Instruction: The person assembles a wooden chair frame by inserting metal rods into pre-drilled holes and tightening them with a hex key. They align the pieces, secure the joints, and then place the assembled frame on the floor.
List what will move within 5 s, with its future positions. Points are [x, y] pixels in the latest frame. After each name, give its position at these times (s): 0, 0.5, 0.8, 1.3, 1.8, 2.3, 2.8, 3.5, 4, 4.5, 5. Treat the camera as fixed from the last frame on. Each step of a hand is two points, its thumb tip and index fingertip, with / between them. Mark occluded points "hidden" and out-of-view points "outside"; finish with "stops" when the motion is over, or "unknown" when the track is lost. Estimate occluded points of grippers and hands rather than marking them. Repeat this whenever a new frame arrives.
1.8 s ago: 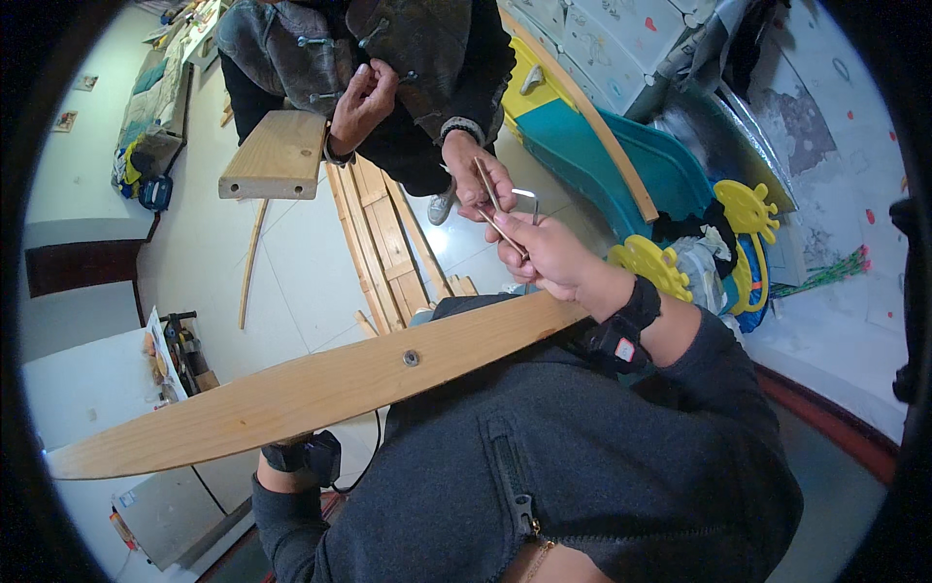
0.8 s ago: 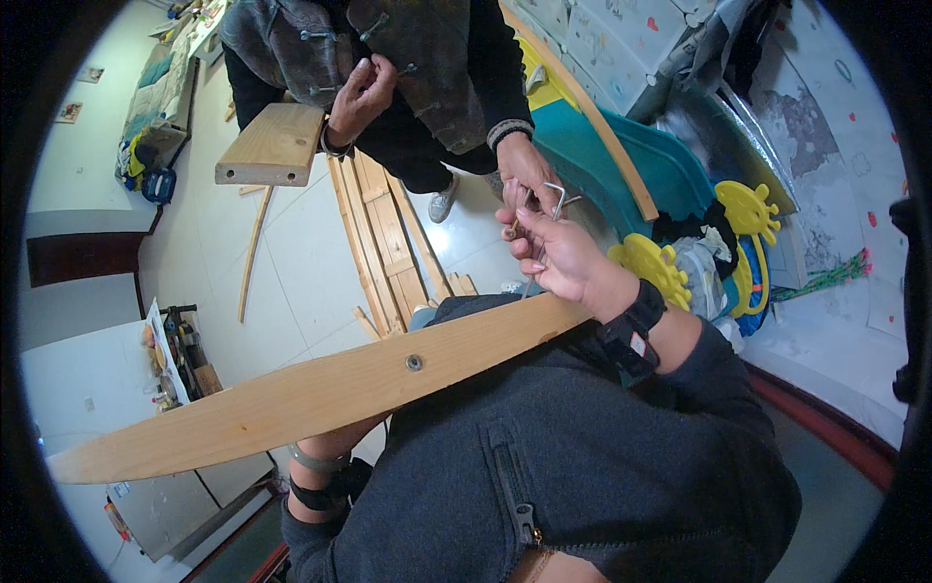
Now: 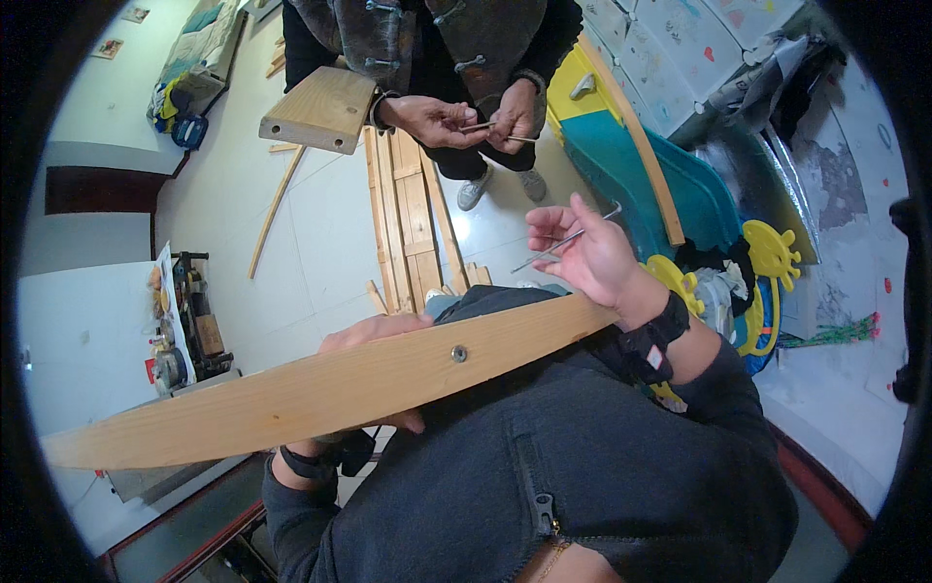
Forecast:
T-shaped wooden frame piece: [422, 367] [437, 374] [435, 382] [437, 385] [446, 390] [443, 420] [444, 428] [396, 354] [355, 279] [382, 290] [374, 296]
silver L-shaped hex key: [571, 238] [550, 319] [521, 340] [492, 352] [494, 366] [440, 229] [503, 326] [430, 365] [414, 219] [454, 367] [424, 223]
left hand: [435, 415]/[423, 329] [432, 361]/[424, 324] [427, 357]/[420, 328] [419, 356]/[416, 339] [446, 384]/[431, 348] [439, 403]/[424, 365] [437, 414]/[433, 386] [412, 378]/[396, 336] [372, 311]/[353, 276] [402, 328]/[369, 267] [391, 328]/[361, 280]
right hand: [575, 194]/[538, 221] [560, 305]/[534, 267] [532, 363]/[511, 328] [495, 364]/[510, 355] [494, 381]/[518, 365] [488, 380]/[489, 359] [458, 264]/[481, 265] [371, 516]/[369, 492] [480, 203]/[465, 178] [429, 371]/[431, 329] [414, 237]/[441, 212]

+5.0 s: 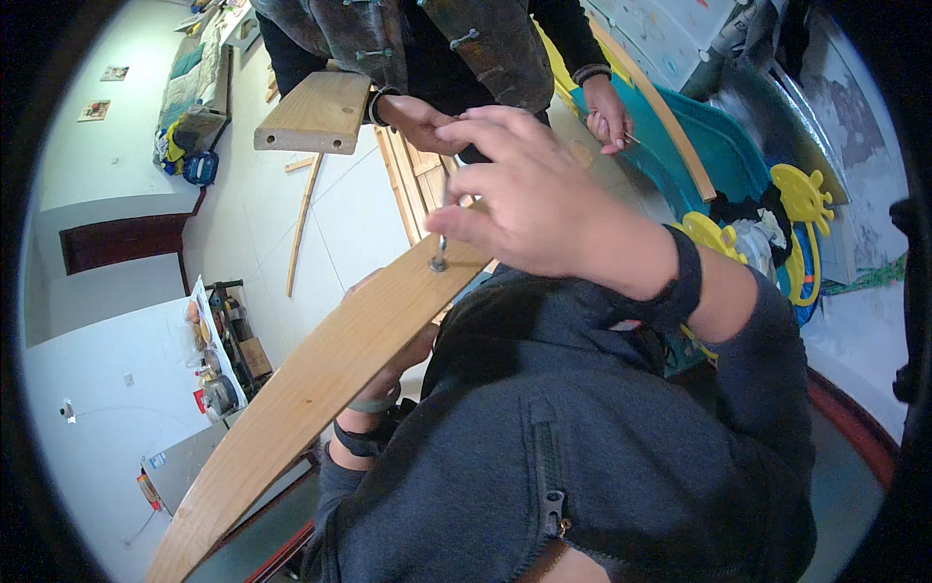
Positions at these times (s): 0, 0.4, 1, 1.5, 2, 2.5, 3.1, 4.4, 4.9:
T-shaped wooden frame piece: [408, 294] [405, 288] [400, 298] [423, 295] [376, 285] [367, 333] [438, 362] [493, 324] [505, 360]
silver L-shaped hex key: [444, 211] [500, 338] [393, 192] [500, 347] hidden hidden hidden hidden hidden
left hand: [430, 325]/[392, 281] [427, 317]/[401, 281] [427, 330]/[383, 285] [440, 330]/[407, 285] [386, 326]/[362, 305] [369, 356]/[344, 337] [440, 374]/[414, 347] [485, 368]/[456, 319] [523, 377]/[483, 327]
right hand: [435, 227]/[461, 197] [482, 305]/[469, 318] [404, 248]/[415, 230] [480, 281]/[462, 303] [475, 341]/[464, 334] [483, 326]/[472, 324] [478, 373]/[453, 318] [541, 363]/[528, 283] [562, 365]/[529, 311]

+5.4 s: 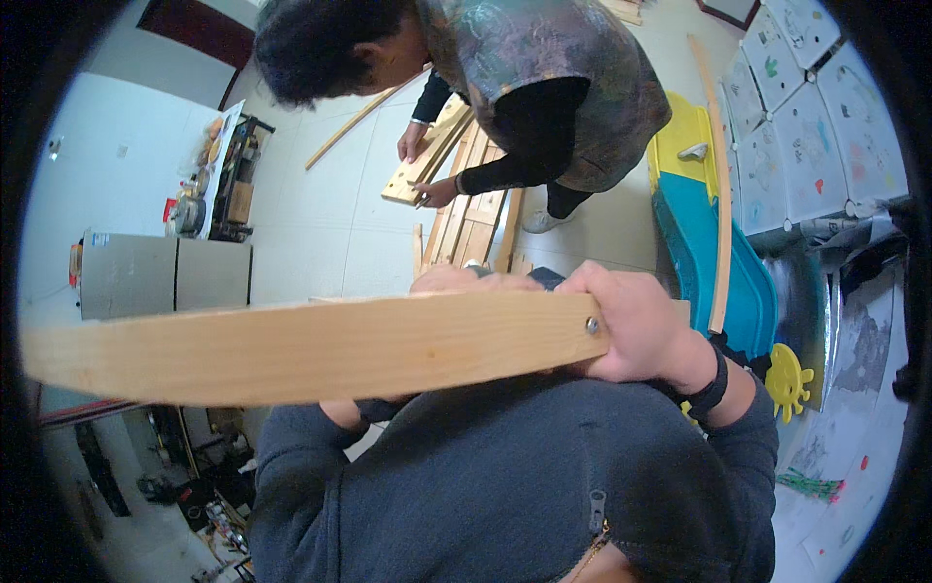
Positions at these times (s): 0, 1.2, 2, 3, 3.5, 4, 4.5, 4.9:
T-shaped wooden frame piece: [517, 329] [478, 326] [488, 326] [487, 333] [419, 344] [371, 322] [369, 306] [368, 307]
left hand: [525, 348]/[530, 295] [481, 305]/[479, 276] [485, 306]/[481, 275] [492, 318]/[479, 288] [403, 328]/[404, 295] [359, 308]/[359, 285] [357, 293]/[351, 283] [356, 289]/[345, 287]
right hand: [564, 358]/[567, 298] [671, 228]/[664, 231] [642, 348]/[642, 352] [641, 368]/[649, 370] [619, 345]/[641, 336] [610, 329]/[634, 325] [612, 326]/[630, 326] [596, 344]/[600, 357]

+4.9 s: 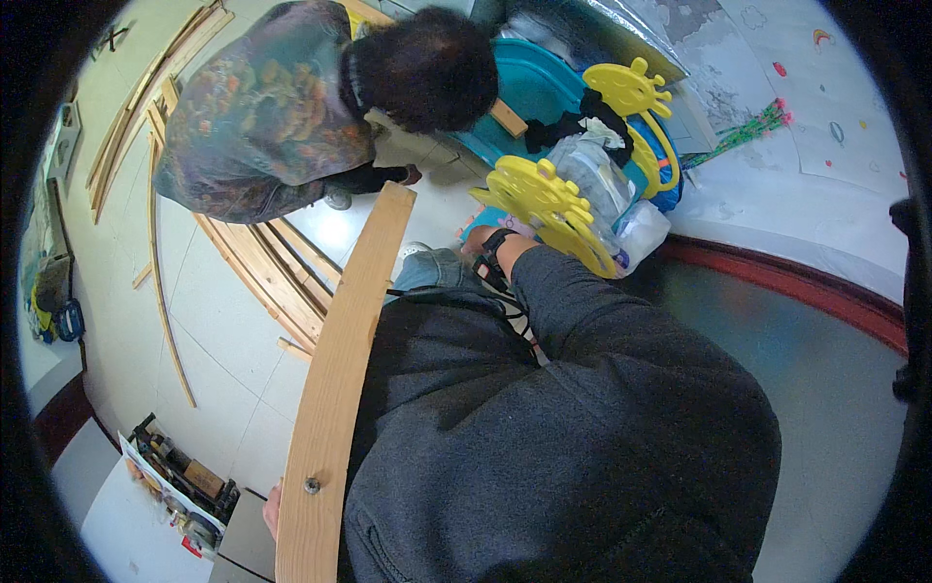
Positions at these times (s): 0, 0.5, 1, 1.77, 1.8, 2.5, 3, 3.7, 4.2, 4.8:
T-shaped wooden frame piece: [313, 474] [310, 476] [324, 482] [349, 464] [348, 465] [342, 447] [350, 449] [279, 428] [239, 447] [263, 468]
silver L-shaped hex key: hidden hidden hidden hidden hidden [230, 358] [217, 413] [330, 507] [252, 395] [239, 496]
left hand: [294, 480]/[291, 483] [290, 480]/[292, 491] [302, 486]/[297, 487] [328, 473]/[303, 455] [328, 469]/[303, 451] [320, 446]/[301, 428] [338, 447]/[303, 434] [312, 435]/[250, 419] [292, 459]/[222, 452] [287, 466]/[238, 470]
right hand: [463, 249]/[478, 250] [464, 243]/[464, 241] [446, 180]/[444, 181] [440, 107]/[426, 125] [430, 116]/[416, 136] [218, 377]/[270, 388] [242, 460]/[254, 423] [386, 545]/[350, 520] [249, 370]/[234, 362] [245, 485]/[220, 507]

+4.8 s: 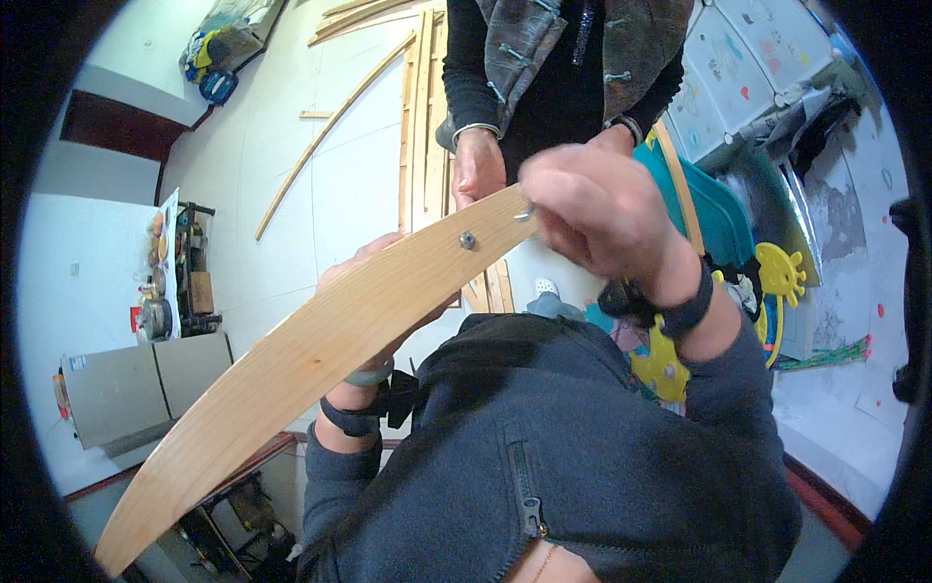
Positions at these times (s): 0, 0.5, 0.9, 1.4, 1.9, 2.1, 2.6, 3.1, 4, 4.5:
T-shaped wooden frame piece: [425, 268] [444, 279] [452, 282] [456, 288] [452, 298] [401, 245] [120, 187] hidden hidden [172, 543]
silver L-shaped hex key: [526, 214] [507, 242] [501, 248] [648, 180] [587, 238] [603, 155] [436, 23] hidden hidden hidden
left hand: [442, 290]/[405, 246] [450, 298]/[410, 253] [463, 303]/[421, 255] [463, 308]/[424, 262] [456, 309]/[417, 260] [424, 294]/[384, 242] [106, 253]/[90, 176] unknown
right hand: [523, 220]/[510, 197] [543, 234]/[536, 232] [530, 245]/[522, 233] [524, 258]/[522, 248] [565, 230]/[552, 222] [566, 204]/[549, 168] [339, 201]/[323, 5] unknown

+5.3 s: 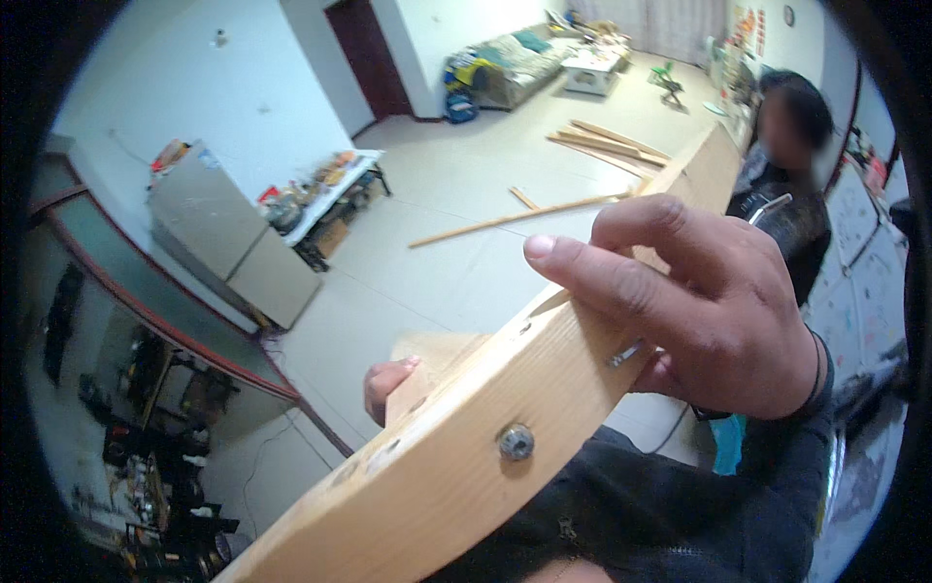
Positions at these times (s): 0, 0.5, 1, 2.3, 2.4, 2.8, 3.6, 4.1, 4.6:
T-shaped wooden frame piece: [451, 437] [527, 446] [579, 488] [565, 457] [564, 458] [560, 445] [491, 438] [493, 412] [350, 362]
silver L-shaped hex key: [632, 351] [696, 386] [794, 321] [763, 407] [758, 384] [769, 289] [629, 230] [602, 265] [405, 256]
left hand: [443, 380]/[409, 367] [466, 379]/[442, 370] [473, 394]/[454, 377] [495, 374]/[476, 351] [497, 377]/[475, 354] [497, 376]/[474, 357] [438, 363]/[421, 360] [429, 376]/[422, 369] [333, 347]/[330, 341]
right hand: [595, 352]/[538, 250] [638, 367]/[637, 285] [847, 443]/[796, 341] [831, 298]/[775, 323] [807, 282]/[765, 304] [751, 211]/[738, 258] [570, 350]/[544, 320] [552, 346]/[524, 329] [375, 315]/[349, 303]

